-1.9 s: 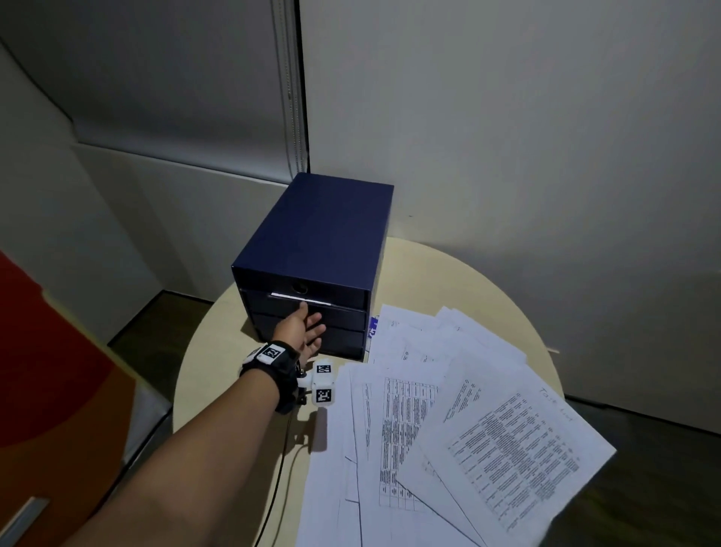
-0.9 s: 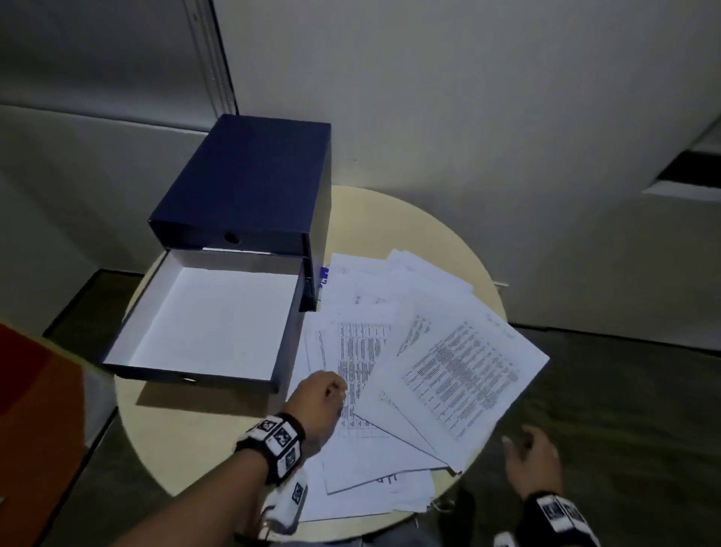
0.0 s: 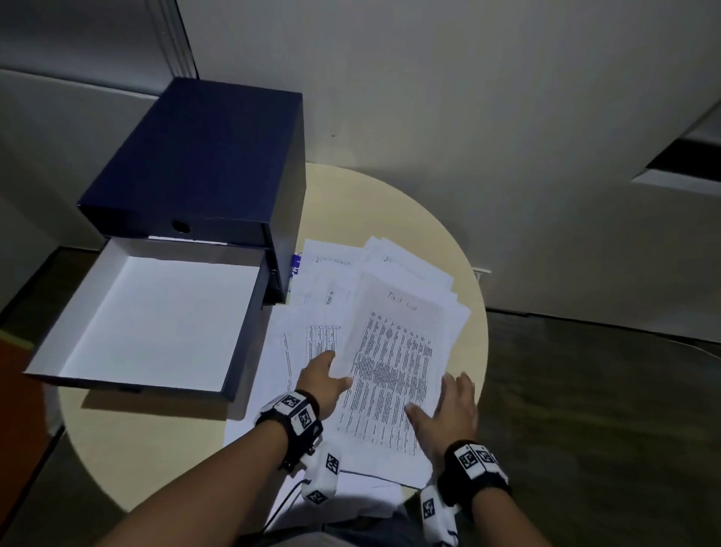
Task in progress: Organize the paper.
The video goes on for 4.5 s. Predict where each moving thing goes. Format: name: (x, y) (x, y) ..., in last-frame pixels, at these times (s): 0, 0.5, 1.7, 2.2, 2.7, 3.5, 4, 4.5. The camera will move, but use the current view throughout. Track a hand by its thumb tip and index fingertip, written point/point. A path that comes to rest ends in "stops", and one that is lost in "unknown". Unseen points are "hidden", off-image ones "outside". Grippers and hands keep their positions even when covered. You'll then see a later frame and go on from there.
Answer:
stack of printed paper sheets: (389, 378) (377, 389) (367, 381) (376, 365) (380, 368) (365, 317) (376, 337) (382, 340)
left hand: (350, 378)/(336, 356) (284, 387)/(287, 384) (210, 256)/(223, 251) (303, 333)/(303, 335) (319, 353)/(316, 346) (245, 236)/(243, 219) (309, 303)/(278, 259) (326, 340)/(325, 320)
right hand: (410, 405)/(447, 374) (418, 400)/(429, 392) (417, 418)/(424, 400) (432, 407)/(441, 411) (416, 395)/(425, 369) (440, 403)/(440, 386) (442, 339)/(443, 332) (411, 370)/(421, 361)

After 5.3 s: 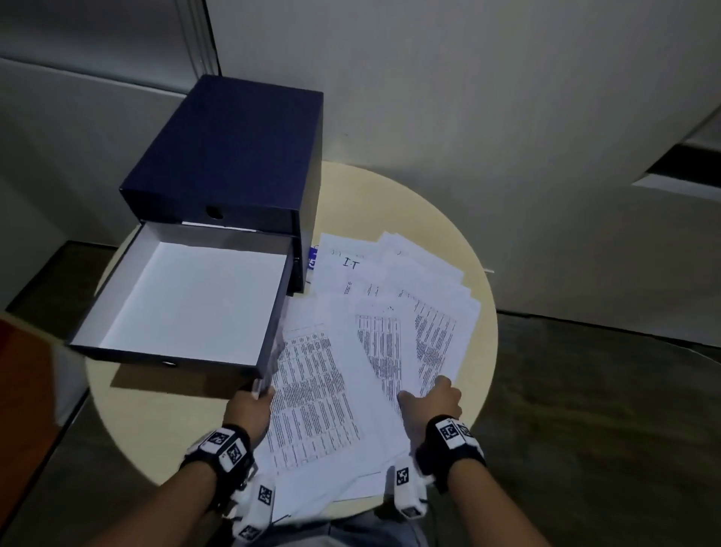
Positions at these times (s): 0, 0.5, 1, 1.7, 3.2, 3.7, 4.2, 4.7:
stack of printed paper sheets: (344, 389) (336, 394) (340, 392) (329, 396) (337, 378) (337, 375) (340, 374) (334, 380)
left hand: (273, 389)/(267, 405) (276, 390)/(271, 411) (276, 391)/(270, 407) (278, 391)/(270, 410) (289, 397)/(270, 409) stops
right hand: (402, 392)/(437, 381) (416, 397)/(421, 399) (430, 388)/(438, 377) (505, 363)/(492, 359) (377, 388)/(387, 396) (413, 382)/(431, 381) (424, 375)/(433, 369) (516, 350)/(516, 344)

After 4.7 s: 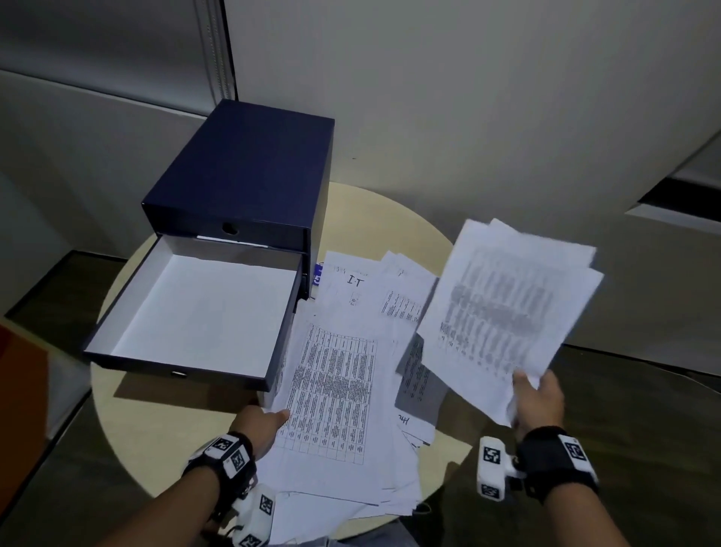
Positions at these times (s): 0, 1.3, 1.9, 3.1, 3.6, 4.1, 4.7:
stack of printed paper sheets: (338, 395) (395, 394) (401, 392) (376, 419) (378, 418) (393, 417) (337, 411)
left hand: (287, 410)/(274, 425) (297, 409)/(289, 398) (316, 381)/(310, 381) (293, 407)/(293, 392) (303, 392)/(304, 389) (363, 402)/(347, 378) (290, 407)/(276, 421)
right hand: (517, 370)/(517, 363) (437, 430)/(462, 436) (441, 437)/(451, 441) (450, 438)/(454, 420) (440, 435)/(460, 422) (428, 431)/(443, 417) (398, 404)/(398, 399)

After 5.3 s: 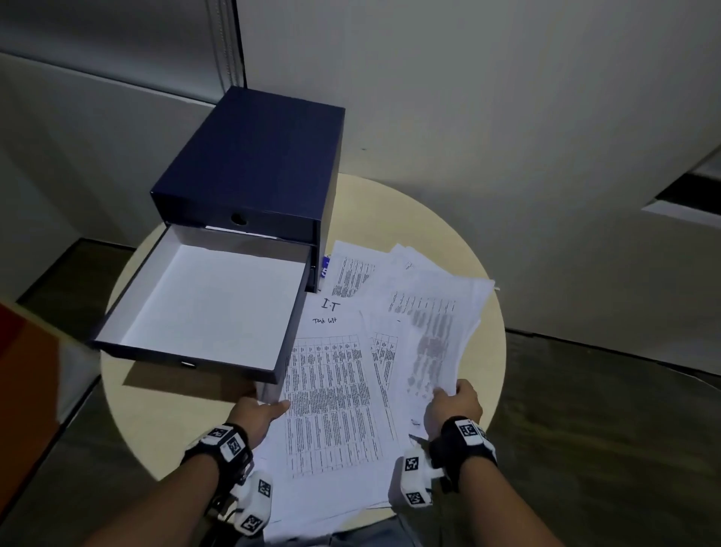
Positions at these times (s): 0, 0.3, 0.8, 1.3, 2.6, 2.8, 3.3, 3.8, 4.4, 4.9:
stack of printed paper sheets: (338, 404) (333, 406) (354, 386) (335, 398) (337, 392) (338, 392) (335, 396) (352, 394) (344, 380) (347, 376)
left hand: (288, 402)/(271, 421) (287, 401)/(273, 410) (289, 390)/(279, 397) (292, 403)/(258, 415) (291, 404)/(262, 417) (291, 402)/(264, 414) (291, 405)/(262, 416) (291, 406)/(264, 419) (296, 397)/(279, 419) (290, 409)/(262, 417)
right hand: (444, 391)/(446, 394) (502, 394)/(504, 391) (409, 398)/(409, 394) (427, 389)/(445, 383) (419, 372)/(445, 381) (447, 378)/(464, 382) (544, 332)/(569, 338) (464, 322)/(459, 323) (371, 412)/(386, 400) (418, 342)/(435, 350)

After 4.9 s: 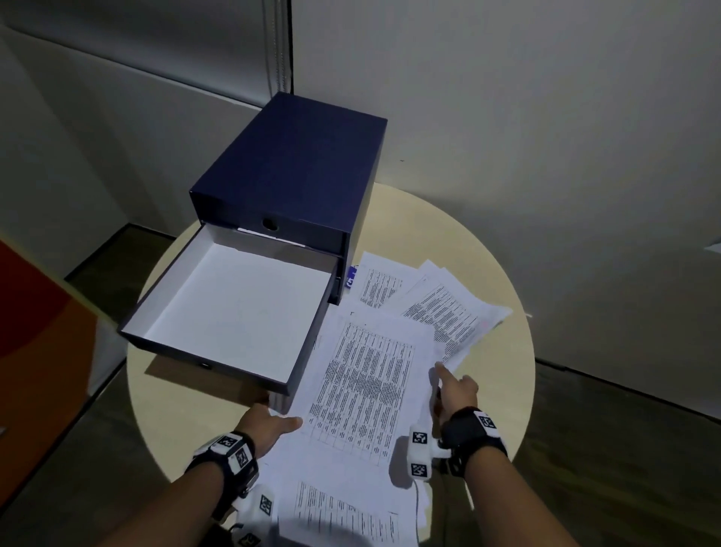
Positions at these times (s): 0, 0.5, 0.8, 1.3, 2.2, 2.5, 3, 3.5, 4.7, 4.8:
stack of printed paper sheets: (360, 395) (353, 394) (355, 394) (359, 401) (369, 432) (418, 418) (422, 408) (378, 427) (387, 419) (394, 420)
left hand: (300, 421)/(271, 426) (302, 421)/(274, 443) (300, 419)/(273, 432) (300, 423)/(269, 426) (322, 426)/(314, 413) (366, 410)/(364, 383) (371, 384)/(371, 370) (327, 412)/(321, 398) (334, 406)/(334, 395) (342, 404)/(343, 394)
right hand: (439, 369)/(456, 379) (415, 355)/(423, 364) (414, 327)/(426, 347) (507, 310)/(503, 316) (406, 444)/(429, 431) (461, 430)/(486, 429) (478, 418)/(477, 412) (444, 463)/(469, 432) (443, 451)/(451, 442) (454, 436)/(453, 446)

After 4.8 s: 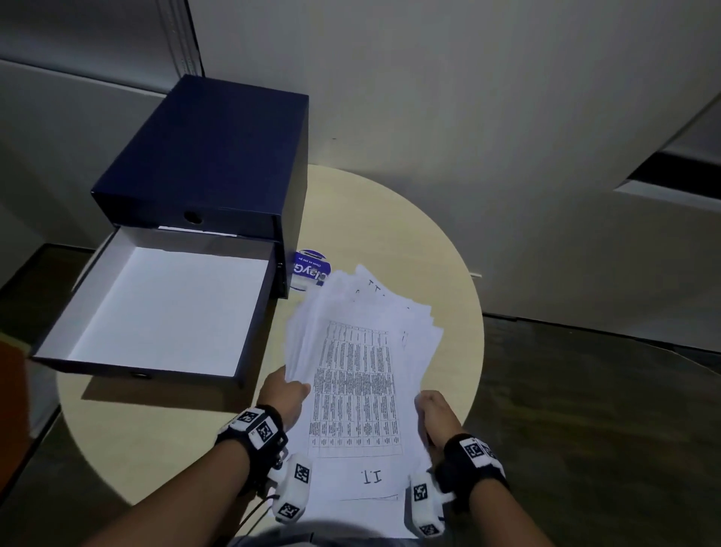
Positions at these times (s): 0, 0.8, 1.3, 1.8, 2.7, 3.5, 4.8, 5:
stack of printed paper sheets: (356, 392) (390, 315) (408, 296) (393, 323) (386, 324) (390, 318) (385, 308) (387, 309)
left hand: (303, 387)/(303, 378) (338, 333)/(336, 313) (342, 309)/(333, 277) (336, 328)/(330, 304) (325, 323)/(331, 287) (341, 294)/(335, 265) (348, 276)/(350, 245) (344, 272)/(341, 238)
right hand: (414, 396)/(414, 405) (422, 351)/(431, 347) (435, 334)/(443, 318) (427, 358)/(432, 341) (428, 359)/(450, 331) (446, 326)/(475, 305) (454, 323)/(456, 299) (470, 314)/(464, 294)

